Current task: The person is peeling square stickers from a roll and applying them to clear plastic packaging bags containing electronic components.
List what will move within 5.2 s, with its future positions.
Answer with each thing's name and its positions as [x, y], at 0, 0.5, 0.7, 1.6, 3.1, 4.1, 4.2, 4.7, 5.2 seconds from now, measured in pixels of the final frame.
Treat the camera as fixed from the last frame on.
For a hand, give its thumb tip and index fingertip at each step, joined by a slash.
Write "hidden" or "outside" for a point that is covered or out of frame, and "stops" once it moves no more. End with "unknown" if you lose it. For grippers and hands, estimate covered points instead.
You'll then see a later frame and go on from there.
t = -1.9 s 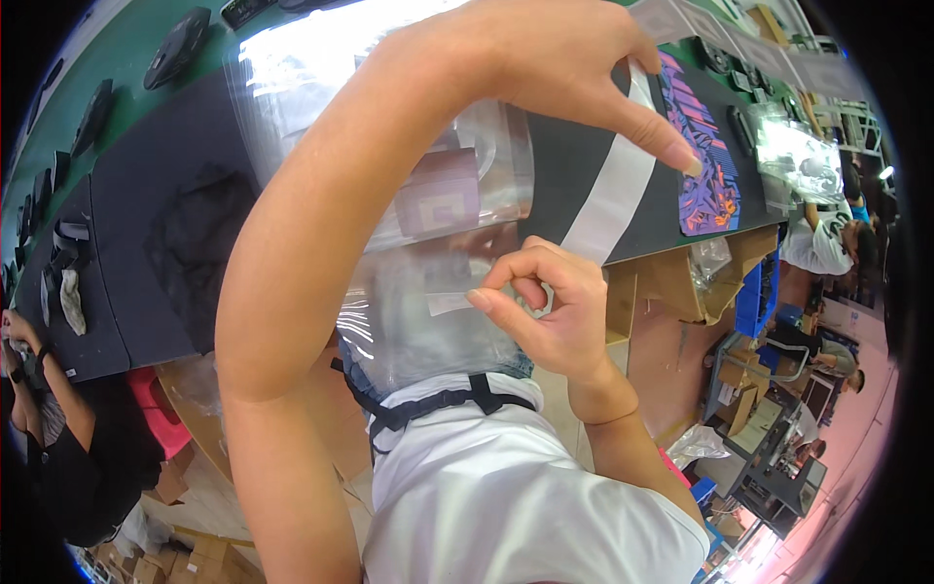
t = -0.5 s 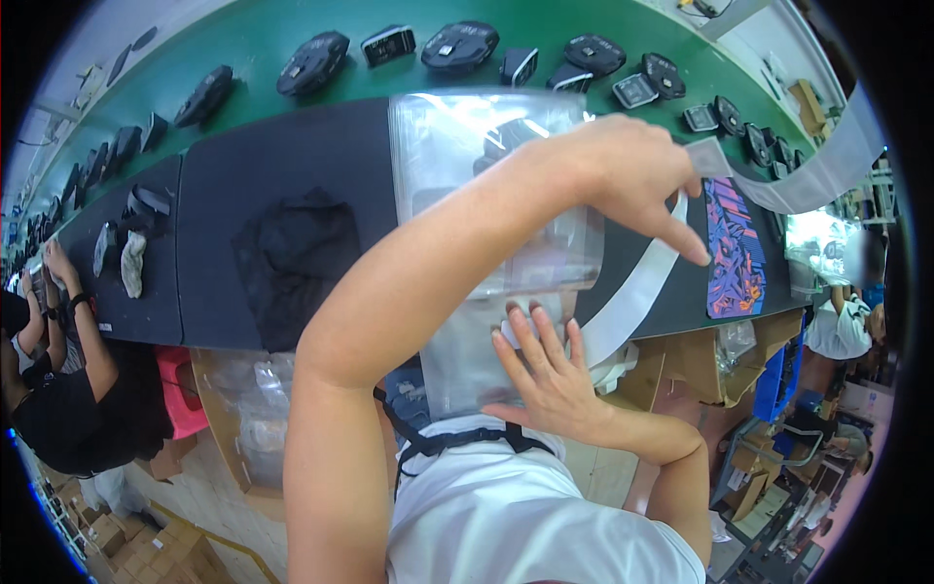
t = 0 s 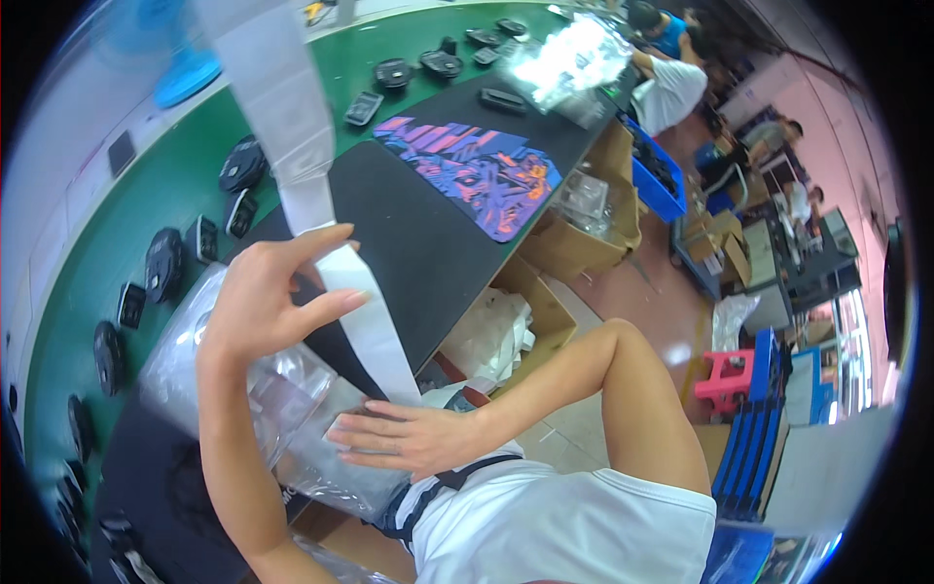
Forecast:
long white sticker backing strip: [324, 241] [300, 241] [274, 234] [283, 319] [339, 265] [321, 287] [307, 305] [327, 293] [332, 296]
square white sticker: [341, 434] [331, 441] [320, 453] hidden hidden hidden hidden hidden hidden
square white sticker: hidden hidden hidden hidden [338, 251] [366, 484] [354, 463] [353, 458] [351, 453]
clear plastic packaging bag: [343, 453] [339, 455] [347, 471] [303, 391] [271, 394] stops
left hand: [352, 301]/[340, 230] [319, 293]/[315, 217] [296, 281]/[292, 209] [346, 424]/[333, 262] [334, 271]/[340, 232] [335, 275]/[351, 221] [221, 265]/[338, 241] [330, 262]/[343, 254] [353, 202]/[327, 280]
right hand: [425, 479]/[346, 452] [406, 473]/[392, 478] [350, 456]/[348, 451] [272, 426]/[261, 349] [372, 288]/[377, 261] [383, 477]/[384, 461] [368, 450]/[373, 438] [363, 441]/[366, 430] [359, 435]/[364, 425]

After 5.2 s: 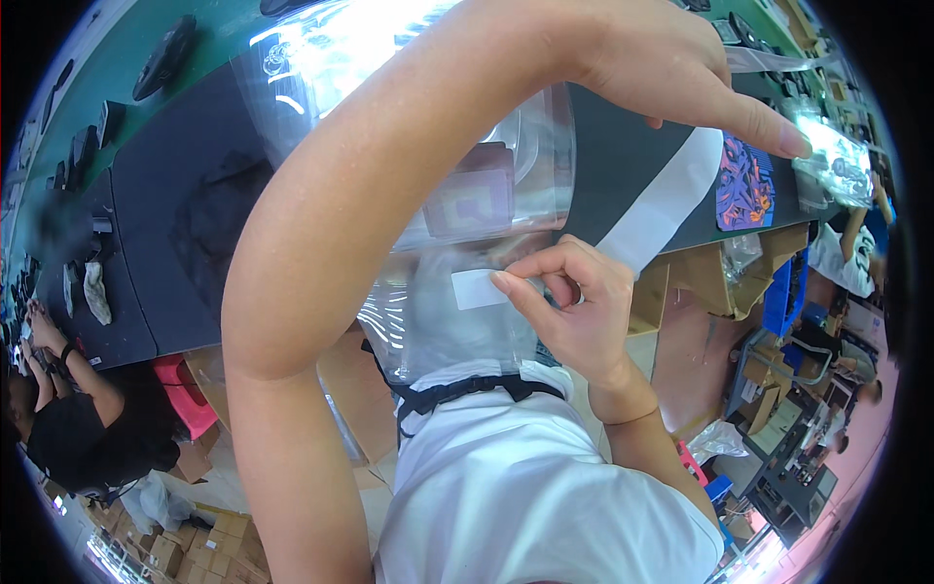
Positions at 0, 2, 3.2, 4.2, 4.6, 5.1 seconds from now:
long white sticker backing strip: [703, 146] [834, 317] [634, 38] [687, 88] [672, 107] [726, 100]
square white sticker: hidden hidden [609, 19] [663, 76] [671, 114] [771, 251]
clear plastic packaging bag: [450, 311] [476, 320] [441, 137] stops
left hand: [845, 153]/[685, 122] [668, 561]/[824, 266] [625, 67]/outside [653, 98]/[693, 89] [647, 120]/[631, 94] [722, 104]/[703, 61]
right hand: [502, 275]/[520, 270] [533, 163]/[508, 143] [655, 179]/[708, 130] [708, 121]/[729, 123] [713, 143]/[722, 156] [779, 265]/[781, 267]

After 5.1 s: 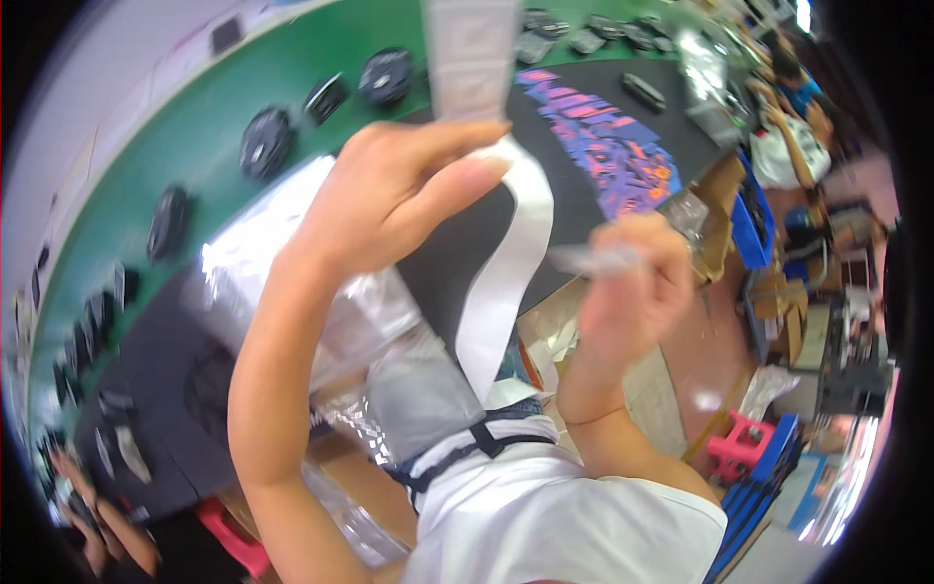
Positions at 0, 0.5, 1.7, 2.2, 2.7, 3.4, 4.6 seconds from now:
long white sticker backing strip: [511, 158] [502, 212] [528, 197] [530, 186] [537, 179] [495, 172] [587, 86]
square white sticker: [591, 260] [396, 393] [433, 350] [430, 343] [430, 340] [409, 352] hidden
clear plastic packaging bag: [406, 397] [406, 397] [406, 397] [406, 397] [406, 397] [402, 395] [341, 303]
left hand: [493, 175]/[489, 131] [529, 158]/[478, 179] [558, 161]/[517, 143] [560, 164]/[520, 126] [550, 159]/[514, 122] [509, 142]/[468, 132] [509, 60]/[532, 79]
right hand: [611, 263]/[627, 256] [421, 385]/[431, 375] [450, 413]/[425, 358] [481, 420]/[414, 352] [491, 437]/[431, 405] [470, 448]/[441, 425] [384, 321]/[394, 228]

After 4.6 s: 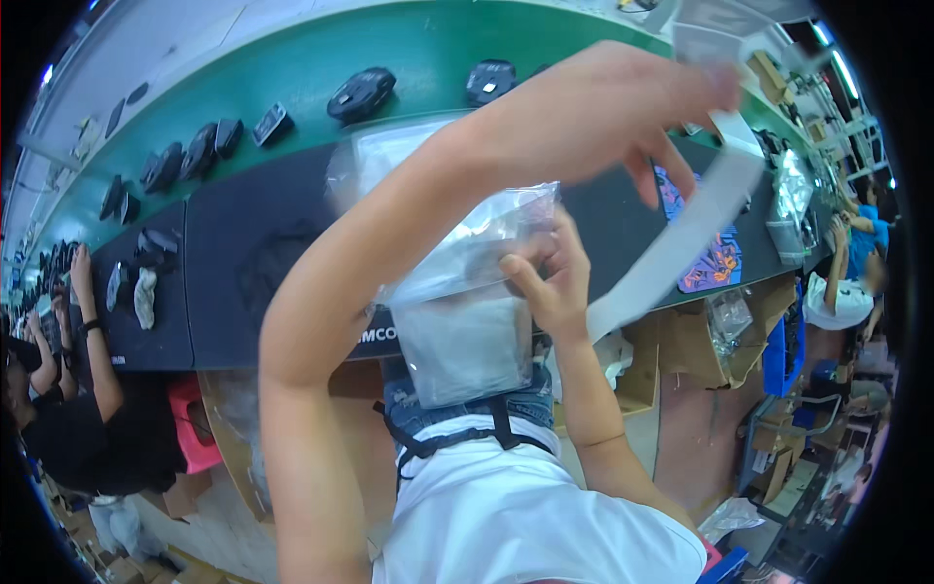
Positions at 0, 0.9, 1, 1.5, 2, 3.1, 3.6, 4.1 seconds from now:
long white sticker backing strip: [738, 146] [587, 140] [583, 140] [569, 169] [568, 165] [588, 179] [633, 191] [641, 202]
square white sticker: hidden hidden [582, 135] [561, 165] [561, 158] [587, 174] [470, 362] [461, 355]
clear plastic packaging bag: [467, 234] [450, 220] stops
left hand: [729, 118]/[701, 132] [567, 168]/[617, 100] [565, 168]/[612, 103] [535, 173]/[572, 157] [550, 170]/[574, 158] [561, 169]/[568, 152] [659, 152]/[629, 149] [690, 166]/[597, 156]
right hand: [488, 269]/[527, 198] [607, 224]/[646, 181] [591, 188]/[624, 152] [585, 185]/[616, 173] [584, 178]/[604, 181] [611, 201]/[627, 204] [493, 364]/[511, 358] [481, 353]/[499, 345]

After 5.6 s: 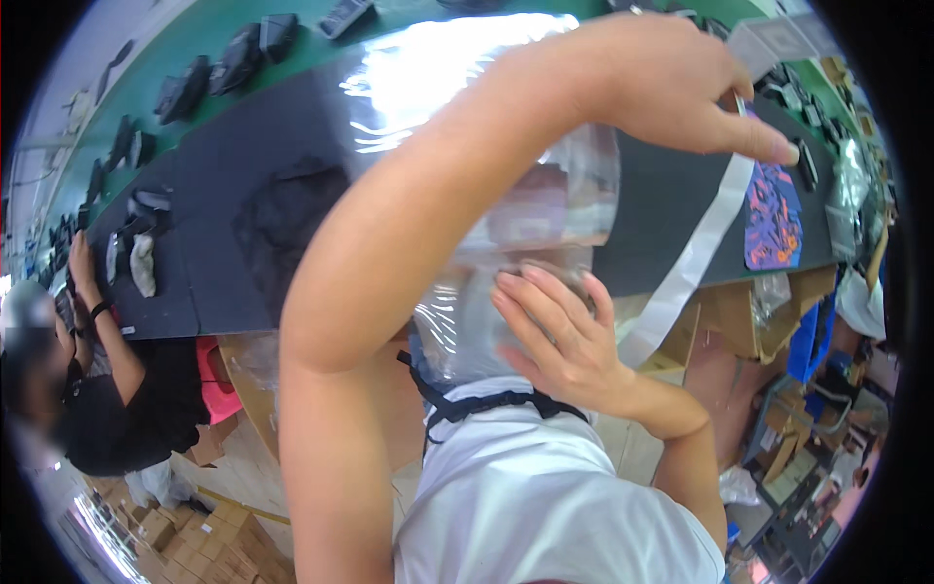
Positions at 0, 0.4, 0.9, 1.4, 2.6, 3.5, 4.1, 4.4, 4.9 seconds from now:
long white sticker backing strip: [737, 168] [732, 178] [729, 150] [762, 111] [741, 84] [666, 91] [669, 127] [695, 100] [705, 110]
square white sticker: hidden [532, 288] [542, 298] [539, 257] hidden hidden hidden hidden hidden
clear plastic packaging bag: [489, 314] [489, 314] [508, 318] [508, 224] [485, 180] stops
left hand: [780, 171]/[718, 101] [773, 176]/[722, 110] [767, 152]/[706, 81] [804, 99]/[746, 73] [706, 106]/[756, 40] [672, 90]/[717, 114] [629, 155]/[664, 154] [689, 155]/[750, 120] [733, 173]/[761, 88]
right hand: [513, 348]/[510, 298] [536, 376]/[521, 300] [578, 339]/[562, 336] [521, 255]/[608, 137] [728, 238]/[784, 194] unknown

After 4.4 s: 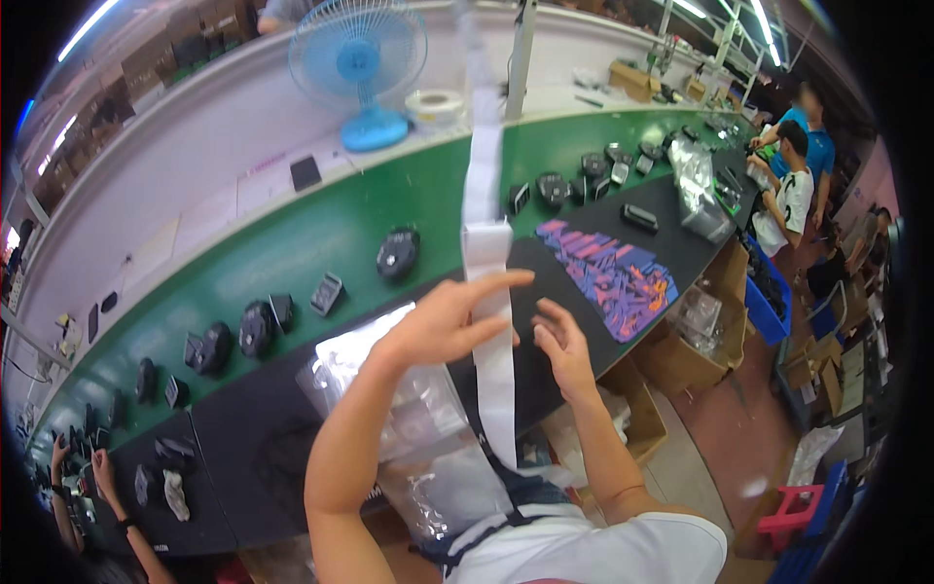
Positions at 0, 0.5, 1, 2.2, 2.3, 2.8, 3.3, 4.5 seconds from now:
long white sticker backing strip: [489, 292] [492, 296] [507, 294] [521, 314] [503, 326] [517, 328] [527, 322] [496, 304]
square white sticker: hidden [492, 290] [507, 287] [606, 445] [476, 492] [454, 493] [455, 492] hidden
left hand: [500, 324]/[526, 273] [512, 321]/[513, 257] [504, 311]/[506, 248] [511, 302]/[506, 294] [515, 288]/[500, 299] [528, 280]/[496, 297] [546, 264]/[505, 295] [484, 310]/[486, 275]
right hand: [539, 328]/[537, 308] [505, 343]/[501, 326] [513, 337]/[509, 312] [601, 413]/[601, 394] [489, 484]/[496, 472] [471, 486]/[476, 477] [473, 485]/[479, 475] [457, 533]/[418, 478]

